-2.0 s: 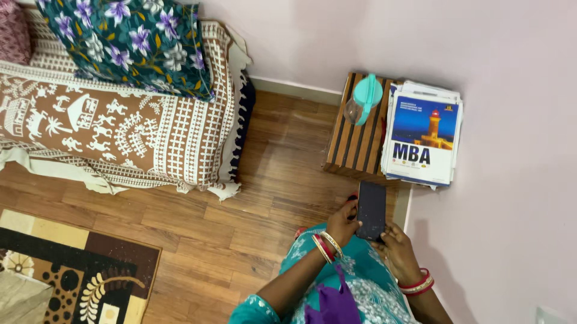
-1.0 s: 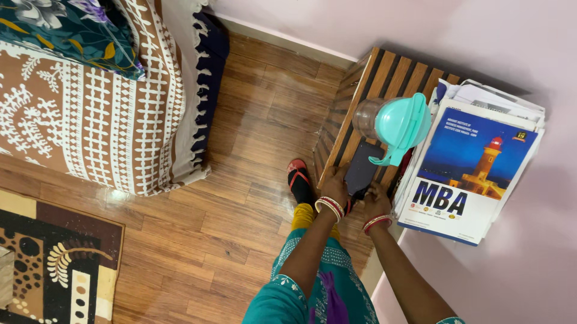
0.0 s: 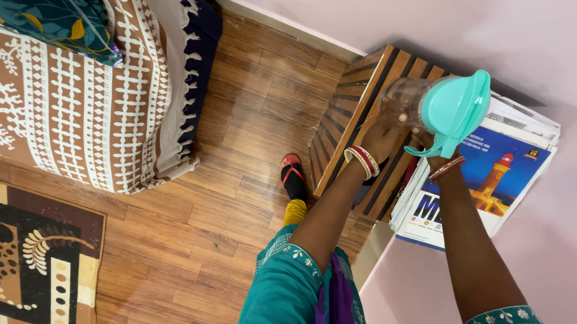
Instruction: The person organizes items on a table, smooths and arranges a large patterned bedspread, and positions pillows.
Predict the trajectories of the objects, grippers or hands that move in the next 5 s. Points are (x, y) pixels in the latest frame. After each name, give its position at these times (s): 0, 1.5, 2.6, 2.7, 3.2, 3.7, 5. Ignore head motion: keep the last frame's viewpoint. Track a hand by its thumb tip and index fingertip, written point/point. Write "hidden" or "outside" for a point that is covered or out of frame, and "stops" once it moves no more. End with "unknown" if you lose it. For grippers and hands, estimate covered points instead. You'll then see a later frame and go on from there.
left hand: (403, 115)/(397, 96) (369, 189)/(349, 166) (410, 213)/(402, 195) (409, 211)/(402, 194) (410, 213)/(404, 199) (406, 208)/(399, 195) (403, 208)/(401, 198)
right hand: (413, 129)/(421, 125) (362, 187)/(375, 166) (402, 210)/(438, 198) (401, 211)/(437, 199) (406, 210)/(440, 202) (399, 206)/(436, 200) (414, 219)/(428, 210)

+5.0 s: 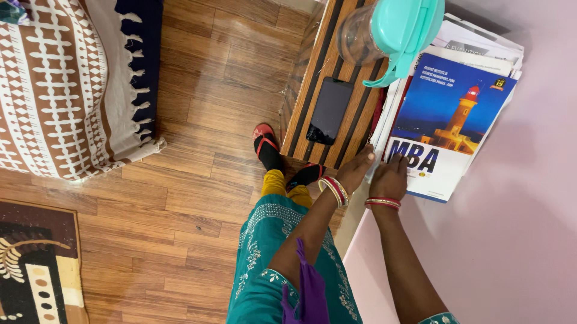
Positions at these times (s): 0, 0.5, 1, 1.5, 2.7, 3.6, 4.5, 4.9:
stack of papers with blue MBA brochure: (449, 122) (454, 119) (458, 119) (448, 121) (453, 119) (472, 120) (479, 37) (479, 37)
white and blue brochure with campus photo: hidden hidden hidden hidden (387, 134) (389, 127) (469, 216) (504, 238)
left hand: (371, 154)/(370, 146) (373, 153)/(371, 143) (373, 159)/(370, 141) (377, 159)/(376, 151) (393, 168)/(396, 150) (344, 176)/(326, 152) (357, 254)/(363, 245) (447, 254)/(490, 274)
right hand: (384, 165)/(398, 155) (393, 170)/(408, 154) (396, 173)/(406, 158) (395, 179)/(398, 166) (397, 180)/(410, 165) (419, 189)/(434, 169) (473, 238)/(457, 211) (558, 251)/(557, 229)

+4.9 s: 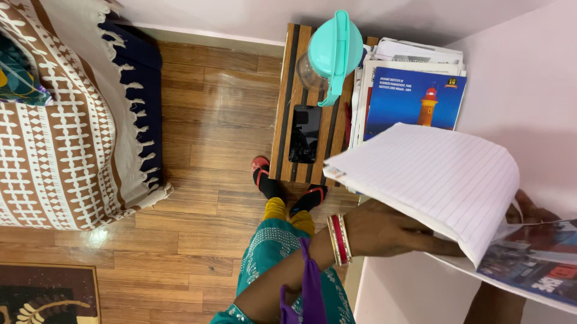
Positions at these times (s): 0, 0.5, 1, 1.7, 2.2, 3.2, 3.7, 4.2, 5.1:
white and blue brochure with campus photo: (469, 216) (395, 152) (488, 123) (409, 133) (407, 128) (408, 119) stops
left hand: (417, 238)/(450, 246) (353, 189)/(347, 182) (400, 158)/(400, 138) (355, 173)/(347, 150) (366, 173)/(345, 149) (362, 140)/(349, 127) (370, 153)/(349, 140) (354, 125)/(355, 125) (351, 162)/(345, 149)
right hand: (536, 224)/(533, 204) (421, 185)/(426, 186) (511, 176)/(518, 170) (427, 176)/(454, 166) (409, 170)/(438, 156) (380, 163)/(413, 140) (368, 164)/(386, 140) (368, 169)/(397, 137) (362, 180)/(389, 148)

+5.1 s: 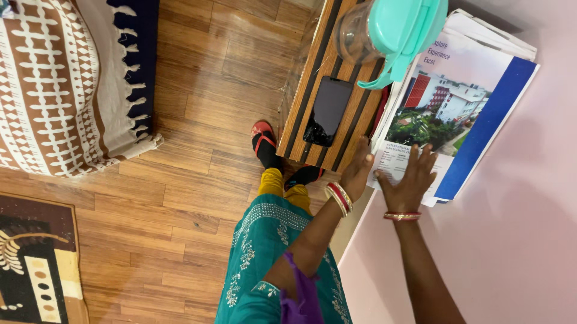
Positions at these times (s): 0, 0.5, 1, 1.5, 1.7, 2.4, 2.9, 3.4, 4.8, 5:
stack of papers with blue MBA brochure: (490, 34) (490, 34) (490, 34) (490, 34) (382, 129) (385, 128) (385, 128) (392, 127) (391, 123) (397, 124)
left hand: (371, 155)/(365, 136) (362, 176)/(361, 157) (364, 172)/(361, 167) (368, 177)/(364, 178) (363, 178)/(363, 174) (365, 181)/(368, 172) (363, 170)/(361, 164) (356, 172)/(364, 161) stops
right hand: (375, 174)/(414, 146) (368, 183)/(391, 159) (373, 181)/(394, 159) (367, 177)/(392, 158) (377, 180)/(395, 160) (374, 186)/(394, 161) (378, 182)/(393, 159) (382, 178)/(397, 159) (373, 180)/(396, 159) (383, 182)/(397, 160)

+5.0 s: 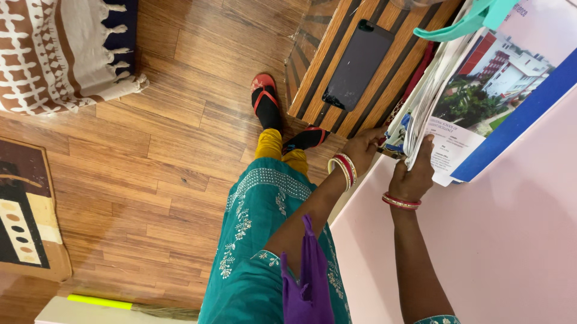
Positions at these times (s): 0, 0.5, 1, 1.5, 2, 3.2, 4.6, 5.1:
stack of papers with blue MBA brochure: (432, 92) outside outside outside outside outside outside outside
white and blue brochure with campus photo: (506, 86) (494, 93) (494, 93) (494, 93) (494, 93) (486, 98) (483, 95) (483, 95)
left hand: (375, 143)/(385, 128) (376, 142)/(385, 128) (454, 105)/(435, 61) (460, 91)/(446, 44) (457, 99)/(438, 51) (395, 165)/(432, 145) (458, 117)/(446, 61) (422, 146)/(399, 105)
right hand: (407, 157)/(431, 134) (387, 141)/(418, 129) (454, 141)/(497, 133) (451, 128)/(493, 124) (456, 127)/(500, 121) (498, 2)/outside (459, 132)/(496, 130) (459, 136)/(495, 134)

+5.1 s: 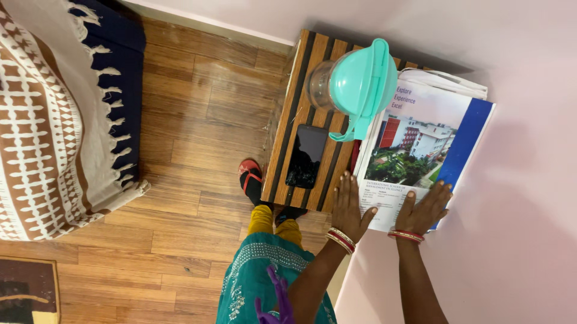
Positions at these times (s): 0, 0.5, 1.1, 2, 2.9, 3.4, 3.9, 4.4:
brown and white patterned bedspread: (43, 144) (43, 144) (43, 144) (43, 144) (43, 144) (43, 144) outside (11, 131)
left hand: (378, 205)/(351, 174) (381, 210)/(359, 177) (371, 212)/(370, 176) outside outside outside (81, 234)/(63, 224) (64, 242)/(64, 241)
right hand: (411, 190)/(442, 182) (406, 189)/(440, 181) (386, 196)/(427, 176) (356, 279)/(363, 255) (182, 319)/(193, 290) (50, 251)/(47, 221) outside (59, 219)/(37, 200)

